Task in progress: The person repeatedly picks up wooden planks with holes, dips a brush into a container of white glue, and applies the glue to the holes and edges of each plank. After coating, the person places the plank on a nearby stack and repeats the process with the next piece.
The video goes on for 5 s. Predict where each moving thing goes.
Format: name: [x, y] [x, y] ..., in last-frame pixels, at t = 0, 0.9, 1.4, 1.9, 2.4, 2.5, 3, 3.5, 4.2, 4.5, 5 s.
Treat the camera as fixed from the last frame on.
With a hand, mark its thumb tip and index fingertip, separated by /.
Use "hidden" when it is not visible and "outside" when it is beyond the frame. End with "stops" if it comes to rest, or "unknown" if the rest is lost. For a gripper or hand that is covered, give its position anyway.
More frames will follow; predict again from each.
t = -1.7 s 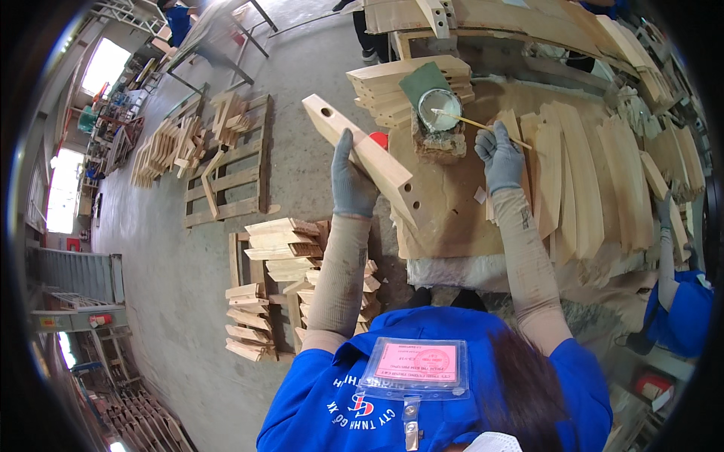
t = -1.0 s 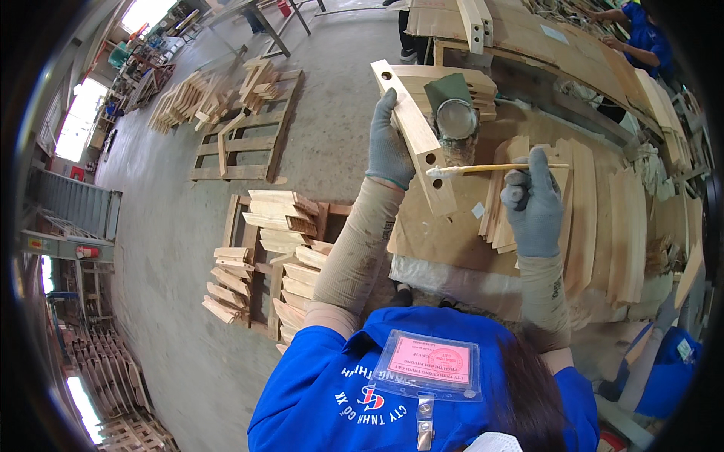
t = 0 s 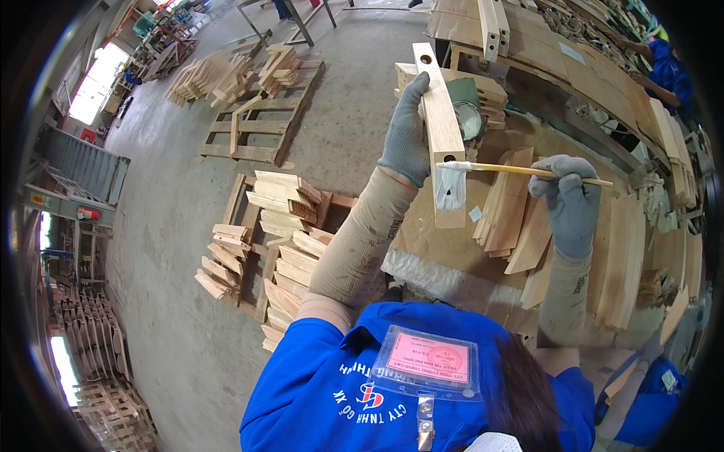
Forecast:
thin wooden glue brush: [525, 172] [522, 191] [524, 188] [518, 190] [555, 189] [557, 185] [538, 184] [548, 195] [533, 203] [567, 190] [599, 251]
short wooden plank with holes: [441, 127] [442, 124] [440, 122] [438, 121] [425, 119] [424, 119] [420, 120] [415, 116] [417, 115] [422, 115] [479, 86]
left hand: [422, 76]/[449, 92] [416, 72]/[449, 85] [418, 69]/[443, 84] [414, 71]/[435, 87] [401, 73]/[424, 81] [401, 73]/[423, 78] [400, 76]/[408, 80] [395, 74]/[403, 75] [396, 73]/[406, 77] [397, 70]/[422, 80] [492, 53]/[510, 61]
right hand: [571, 180]/[555, 169] [566, 197]/[548, 188] [569, 191]/[552, 185] [561, 190]/[543, 186] [591, 194]/[576, 186] [587, 191]/[576, 181] [534, 181]/[529, 173] [563, 189]/[552, 182] [534, 197]/[528, 191] [606, 208]/[592, 189] [584, 250]/[594, 246]

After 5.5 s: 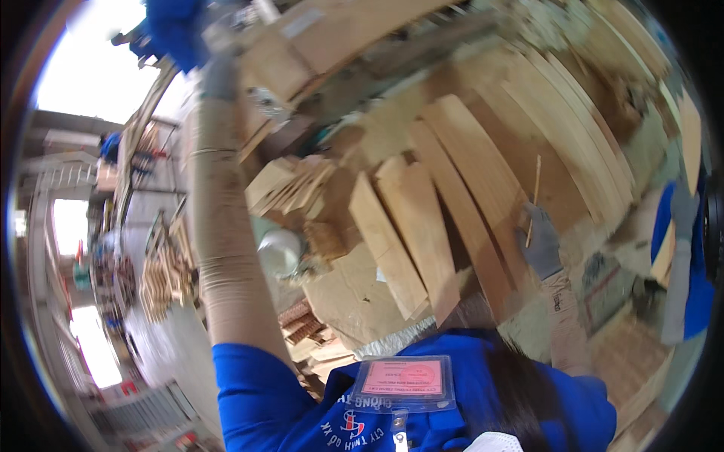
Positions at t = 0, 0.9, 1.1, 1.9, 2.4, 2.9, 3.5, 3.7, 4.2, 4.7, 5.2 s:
thin wooden glue brush: [534, 201] [549, 230] [564, 233] [321, 276] [309, 261] [326, 266] [320, 273] [309, 287] [298, 362] [317, 389] [307, 401]
short wooden plank with holes: [238, 186] [262, 72] stops
long wooden plank with holes: [481, 175] [496, 176] [505, 184] [236, 317] [230, 343] [228, 332] [241, 323] [248, 308] [258, 283] [259, 281] [261, 277]
left hand: [235, 57]/[238, 50] [442, 148]/[436, 135] [507, 195]/[506, 202] [247, 364]/[234, 336] [221, 370]/[221, 355] [211, 359]/[216, 346] [208, 349]/[217, 338] [198, 332]/[210, 322] [191, 314]/[209, 316] [189, 319]/[208, 324] [189, 320]/[207, 317]
right hand: [520, 229]/[527, 206] [537, 265]/[545, 236] [543, 266]/[556, 237] [330, 276]/[328, 269] [310, 261]/[309, 256] [333, 268]/[330, 259] [355, 276]/[345, 278] [341, 294]/[331, 288] [309, 366]/[304, 355] [336, 397]/[329, 388] [332, 421]/[319, 403]

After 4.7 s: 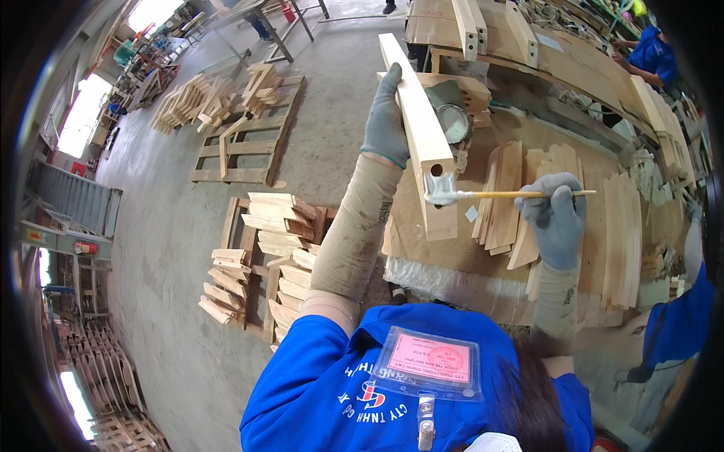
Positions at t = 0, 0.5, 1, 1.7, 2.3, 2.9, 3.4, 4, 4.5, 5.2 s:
thin wooden glue brush: [512, 194] [527, 186] [520, 214] [521, 169] [513, 220] [528, 214] [556, 188] [564, 204] [552, 216] [564, 188]
long wooden plank with holes: [421, 122] [429, 122] [422, 120] [422, 121] [417, 118] [417, 121] [412, 123] [403, 122] [404, 121] [411, 117]
left hand: [396, 66]/[410, 86] [403, 65]/[421, 81] [394, 69]/[414, 75] [398, 68]/[417, 85] [393, 66]/[412, 76] [388, 68]/[409, 79] [381, 70]/[398, 76] [374, 72]/[390, 75] [377, 70]/[388, 73] [386, 67]/[400, 72]
right hand: [566, 189]/[546, 190] [580, 191]/[559, 183] [578, 209]/[556, 203] [576, 173]/[556, 167] [562, 212]/[544, 207] [582, 199]/[560, 196] [555, 186]/[551, 179] [588, 201]/[579, 196] [551, 216]/[547, 214] [575, 183]/[565, 181]

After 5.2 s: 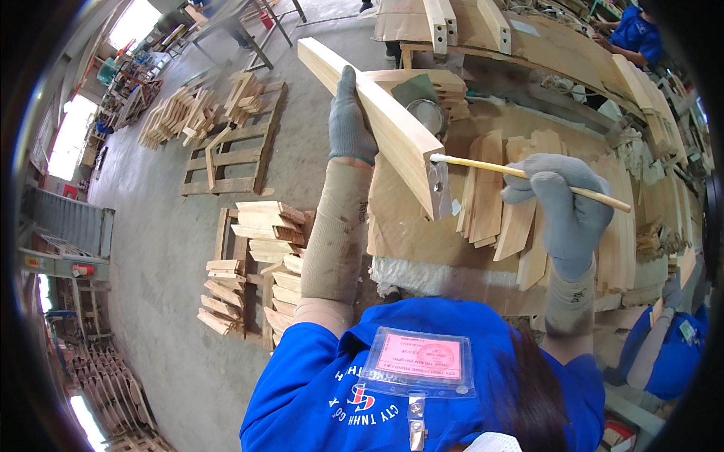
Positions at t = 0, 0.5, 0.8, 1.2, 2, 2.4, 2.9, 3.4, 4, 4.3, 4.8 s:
thin wooden glue brush: [532, 176] [587, 160] [614, 155] [615, 159] [596, 174] [546, 179] [554, 168] [487, 126] [457, 126] [464, 138] [453, 154]
long wooden plank with holes: [381, 116] [393, 105] [432, 76] [468, 22] [484, 23] stops
short wooden plank with holes: [519, 210] [519, 210] [519, 210] [519, 210] [519, 210] [517, 203] [484, 183] [343, 195] [328, 203] [327, 196] [328, 192]
left hand: [347, 70]/[364, 73] [363, 52]/[387, 61] [413, 17]/[440, 33] outside/[481, 1] [509, 18]/[508, 18] [496, 158]/[493, 158] [486, 177]/[482, 165] [319, 173]/[345, 181] [298, 182]/[326, 184] [297, 175]/[323, 177] [296, 169]/[324, 172]
right hand: [544, 170]/[532, 169] [629, 187]/[616, 169] [635, 197]/[633, 175] [628, 193]/[627, 177] [584, 183]/[591, 172] [513, 197]/[536, 178] [516, 204]/[554, 152] [496, 126]/[488, 120] [459, 126]/[456, 125] [470, 137]/[464, 135] [467, 154]/[458, 152]

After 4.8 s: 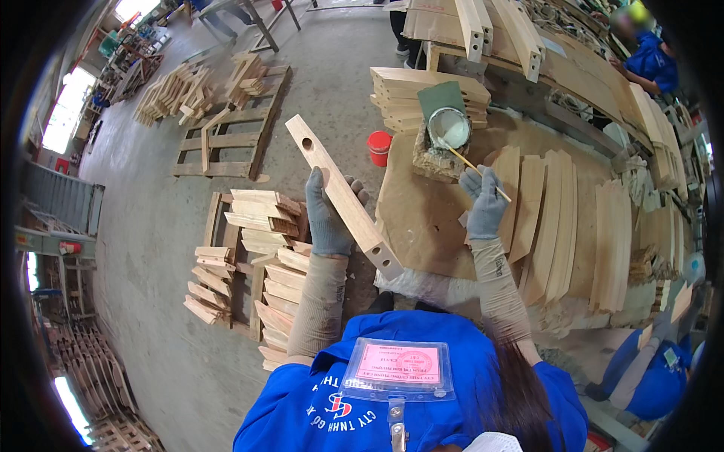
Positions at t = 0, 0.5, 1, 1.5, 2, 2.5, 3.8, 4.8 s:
thin wooden glue brush: [474, 168] [474, 166] [485, 153] [510, 137] [518, 178] [531, 199] [545, 205] [547, 229]
short wooden plank with holes: [343, 197] [353, 190] [367, 181] [394, 146] [423, 134] [440, 132] [450, 123] [437, 120]
left hand: [313, 171]/[341, 175] [323, 163]/[351, 168] [338, 148]/[365, 153] [361, 103]/[386, 112] [396, 82]/[421, 94] [418, 72]/[446, 89] [423, 55]/[452, 87] [409, 57]/[437, 77]
right hand: [489, 171]/[479, 167] [490, 174]/[483, 167] [498, 160]/[494, 153] [555, 150]/[540, 150] [555, 171]/[539, 169] [570, 203]/[565, 203] [578, 214]/[576, 212] [584, 224]/[577, 213]

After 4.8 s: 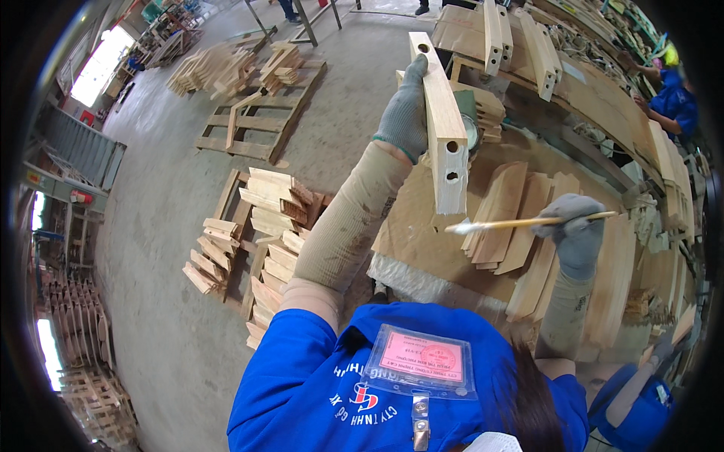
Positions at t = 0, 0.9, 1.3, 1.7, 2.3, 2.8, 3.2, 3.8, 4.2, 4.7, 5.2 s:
thin wooden glue brush: [532, 221] [547, 205] [552, 209] [543, 210] [600, 195] [616, 234] [586, 235] [568, 258] [589, 258] [603, 225] [487, 147]
short wooden plank with holes: [442, 115] [428, 108] [426, 107] [429, 108] [432, 107] [536, 80] [572, 82] [577, 78] stops
long wooden plank with holes: [559, 243] [559, 243] [559, 243] [559, 243] [559, 243] [559, 243] [559, 243] [558, 240] [563, 238] [493, 129] [339, 146]
left hand: [420, 56]/[445, 77] [408, 53]/[421, 72] [404, 52]/[418, 72] [404, 54]/[420, 70] [407, 54]/[437, 66] [562, 50]/[565, 57] [592, 48]/[588, 51] [609, 71]/[605, 64] [564, 217]/[559, 219] [504, 178]/[502, 158] [320, 142]/[348, 145]
right hand: [569, 220]/[562, 209] [546, 206]/[549, 202] [569, 206]/[563, 203] [542, 211]/[541, 204] [635, 244]/[625, 221] [609, 244]/[609, 237] [571, 243]/[581, 235] [550, 268]/[565, 256] [562, 262]/[583, 252] [585, 229]/[601, 212] [483, 145]/[482, 140]

